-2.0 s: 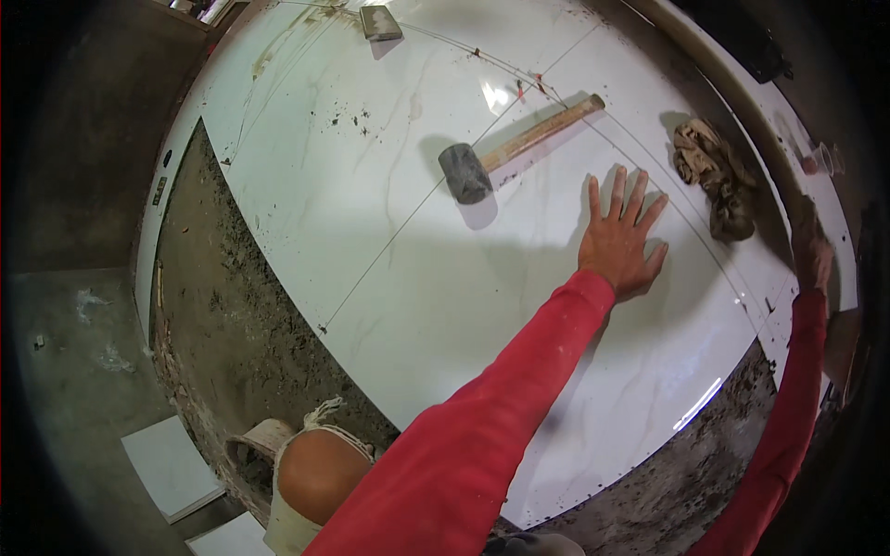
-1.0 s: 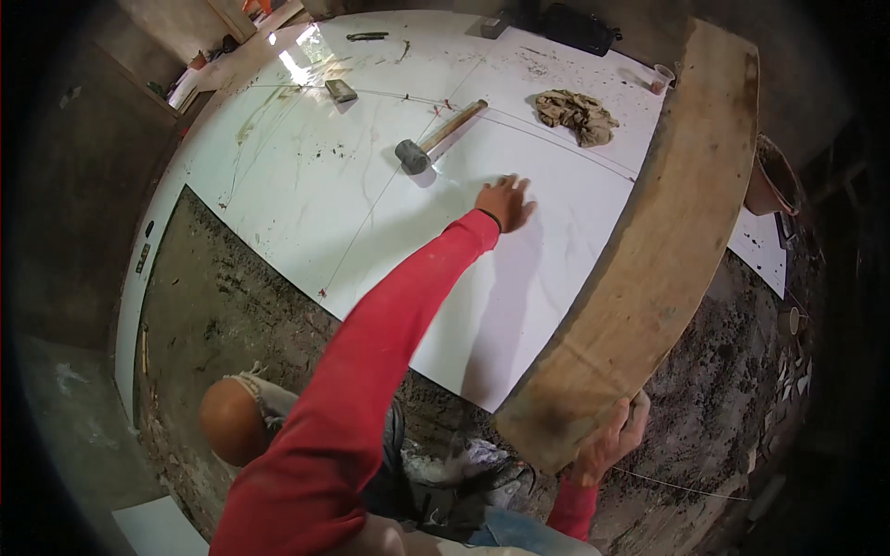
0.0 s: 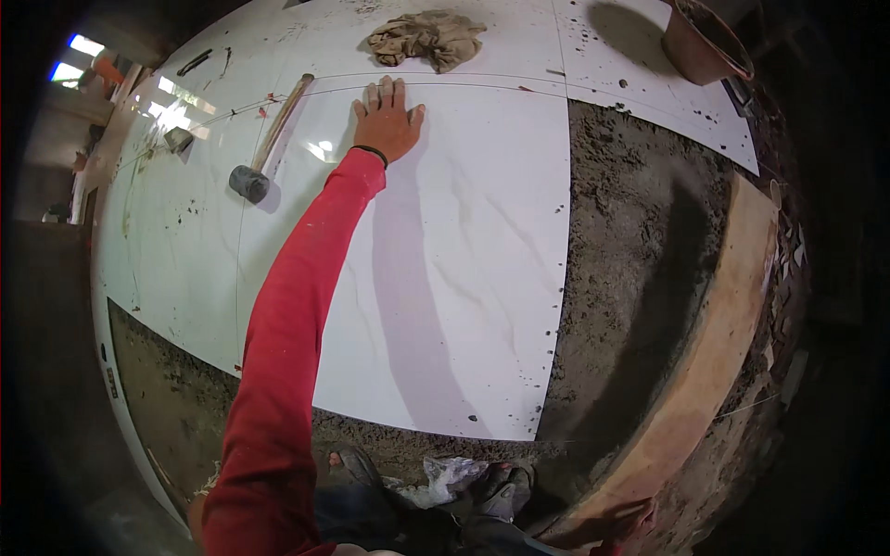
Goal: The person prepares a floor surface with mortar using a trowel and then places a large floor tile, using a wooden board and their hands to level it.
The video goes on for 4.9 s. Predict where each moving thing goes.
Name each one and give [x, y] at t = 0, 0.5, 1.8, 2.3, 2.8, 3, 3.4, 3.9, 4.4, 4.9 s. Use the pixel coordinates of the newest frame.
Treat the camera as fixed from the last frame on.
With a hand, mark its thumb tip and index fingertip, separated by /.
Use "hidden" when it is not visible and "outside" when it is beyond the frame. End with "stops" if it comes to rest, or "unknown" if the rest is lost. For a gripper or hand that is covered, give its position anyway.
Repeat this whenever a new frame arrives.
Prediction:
long wooden board: [706, 375] [689, 416] [684, 416] [677, 417] [684, 415] [693, 396] [704, 389] [699, 400] [695, 394] [698, 387]
left hand: [419, 110]/[397, 80] [483, 119]/[469, 83] [564, 126]/[557, 96] [555, 122]/[553, 96] [584, 118]/[586, 94] [556, 121]/[555, 94] [453, 112]/[430, 81] [429, 109]/[409, 85] [414, 107]/[403, 85] [383, 111]/[367, 88]
right hand: [651, 502]/[642, 503] [619, 519]/[623, 516] [617, 514]/[632, 512] [626, 512]/[626, 512] [622, 523]/[636, 516] [624, 493]/[636, 487] [633, 473]/[639, 467] [587, 482]/[586, 483] [582, 478]/[583, 484] [574, 481]/[582, 487]

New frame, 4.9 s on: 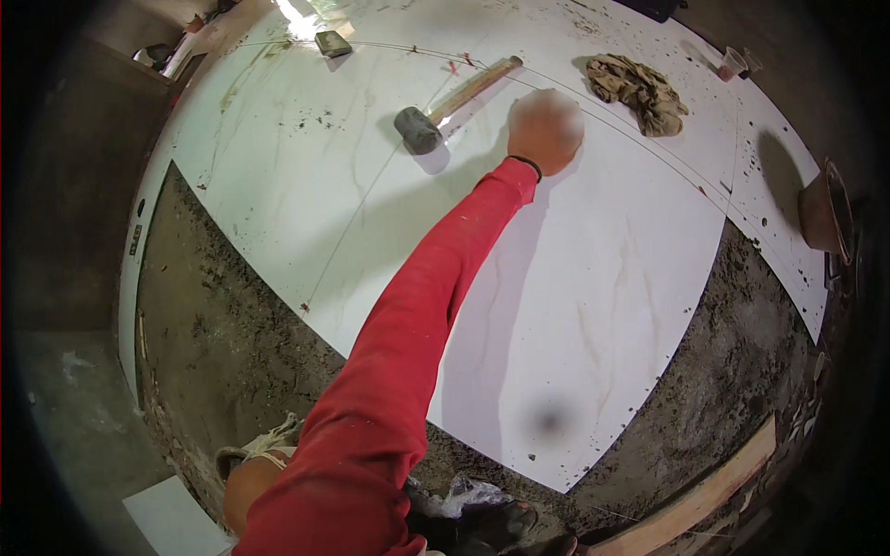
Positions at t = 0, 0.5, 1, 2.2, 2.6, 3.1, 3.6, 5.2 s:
rubber mallet with wooden handle: [446, 107] [446, 107] [446, 107] [446, 107] [446, 107] [446, 107] [446, 107] [342, 207]
left hand: [580, 135]/[573, 105] [438, 122]/[433, 115] [450, 154]/[434, 108] [470, 273]/[457, 225] [367, 262]/[346, 231] [392, 302]/[374, 273] [424, 293]/[384, 254] [432, 220]/[386, 187]
right hand: [570, 539]/[566, 546] [525, 399]/[543, 360] [487, 336]/[500, 265] [490, 298]/[497, 249] [491, 297]/[495, 251] [498, 316]/[503, 270] [515, 321]/[521, 279] [525, 320]/[531, 278]

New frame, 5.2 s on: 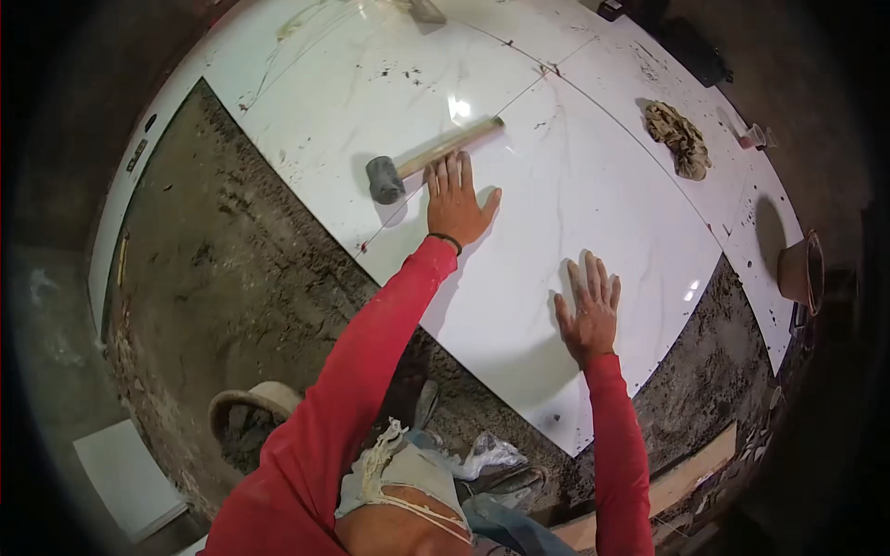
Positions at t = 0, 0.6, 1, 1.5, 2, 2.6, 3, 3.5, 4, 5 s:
long wooden board: [665, 492] [665, 492] [665, 492] [665, 492] [665, 492] [665, 492] [665, 492] [665, 492] [665, 492] [626, 500]
left hand: [496, 194]/[463, 154] [534, 135]/[510, 98] [563, 112]/[541, 77] [574, 96]/[548, 65] [576, 96]/[547, 65] [570, 136]/[555, 102] [561, 189]/[555, 149] [557, 257]/[554, 214] [576, 416]/[586, 401] [355, 473]/[402, 399]
right hand: [563, 295]/[576, 261] [616, 178]/[647, 163] [627, 148]/[657, 141] [631, 147]/[661, 138] [635, 153]/[663, 143] [627, 187]/[658, 175] [634, 256]/[666, 252] [605, 351]/[643, 336] [605, 419]/[610, 443] [613, 510]/[612, 527]

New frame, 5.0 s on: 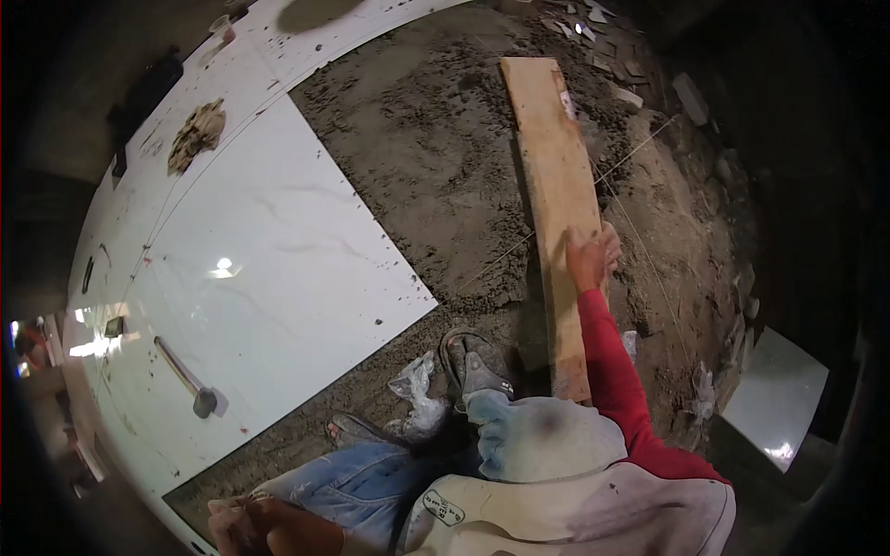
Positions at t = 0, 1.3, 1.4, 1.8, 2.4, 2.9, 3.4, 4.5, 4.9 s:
long wooden board: [560, 215] [716, 305] [713, 260] [710, 313] [710, 313] [710, 313] [711, 317] [737, 304] [769, 308]
left hand: [217, 525]/[221, 485] [361, 389]/[357, 364] [357, 392]/[354, 369] [327, 371]/[326, 359] [331, 382]/[330, 371] [322, 367]/[322, 360] [312, 341]/[314, 334] [301, 347]/[300, 339] [309, 341]/[308, 332]
right hand: [577, 228]/[605, 228] [749, 310]/[757, 313] [718, 276]/[726, 273] [555, 213]/[551, 227] [550, 214]/[550, 226] [638, 282]/[635, 287] [673, 412]/[679, 416] [715, 402]/[717, 407] [765, 348]/[756, 348]

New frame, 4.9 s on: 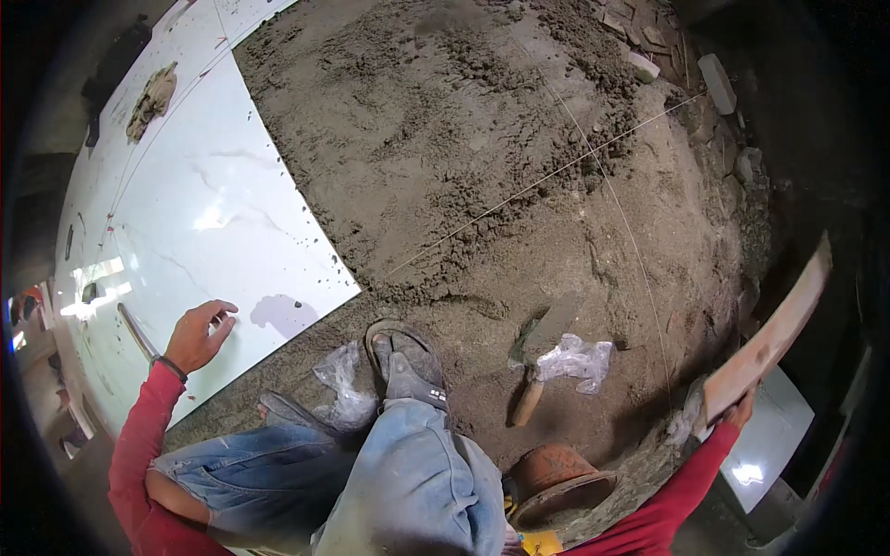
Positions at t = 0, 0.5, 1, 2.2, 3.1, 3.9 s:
long wooden board: [772, 338] [764, 271] [764, 271] [764, 271] [764, 271] [753, 219]
left hand: [231, 325]/[232, 315] [229, 350]/[230, 340] [230, 356]/[230, 345] [217, 295]/[209, 302] [103, 269]/[101, 272] [362, 84]/[374, 58]
right hand: [759, 381]/[749, 378] [615, 195]/[613, 192] [601, 162]/[595, 171] [567, 375]/[572, 372] [609, 376]/[605, 385] [731, 266]/[733, 263]

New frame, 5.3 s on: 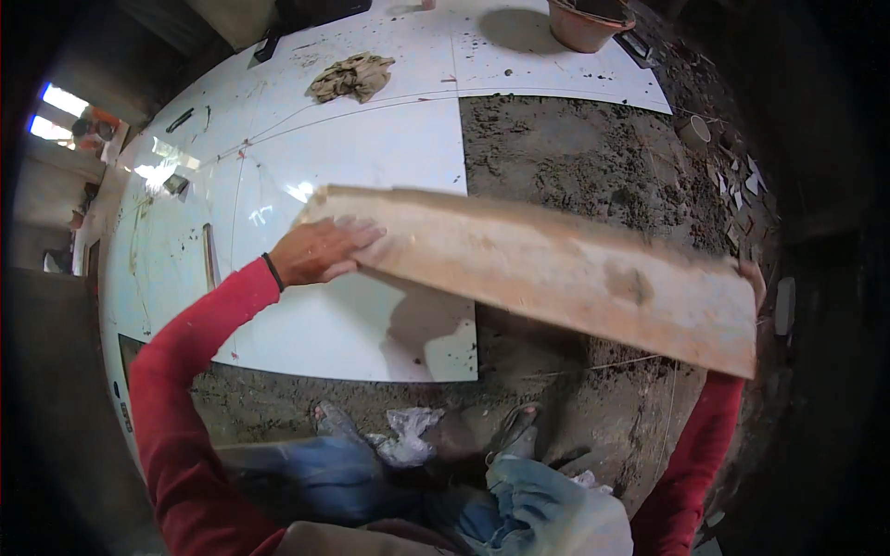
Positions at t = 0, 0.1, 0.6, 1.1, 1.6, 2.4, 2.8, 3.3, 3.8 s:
long wooden board: [542, 264] [551, 209] [525, 97] [523, 85] [513, 86] [541, 100] [577, 187] [576, 208] [491, 114]
left hand: [353, 267]/[375, 226] [350, 218]/[371, 198] [439, 97]/[451, 83] [421, 91]/[413, 73] [407, 94]/[407, 73] [403, 112]/[394, 99] [393, 215]/[401, 200] [387, 232]/[407, 216] [315, 162]/[306, 149]
right hand: [737, 251]/[738, 242] [732, 208]/[720, 197] [635, 97]/[625, 75] [657, 95]/[655, 83] [650, 89]/[651, 80] [658, 114]/[666, 111] [684, 194]/[670, 189] [697, 221]/[682, 210] [596, 96]/[601, 89]

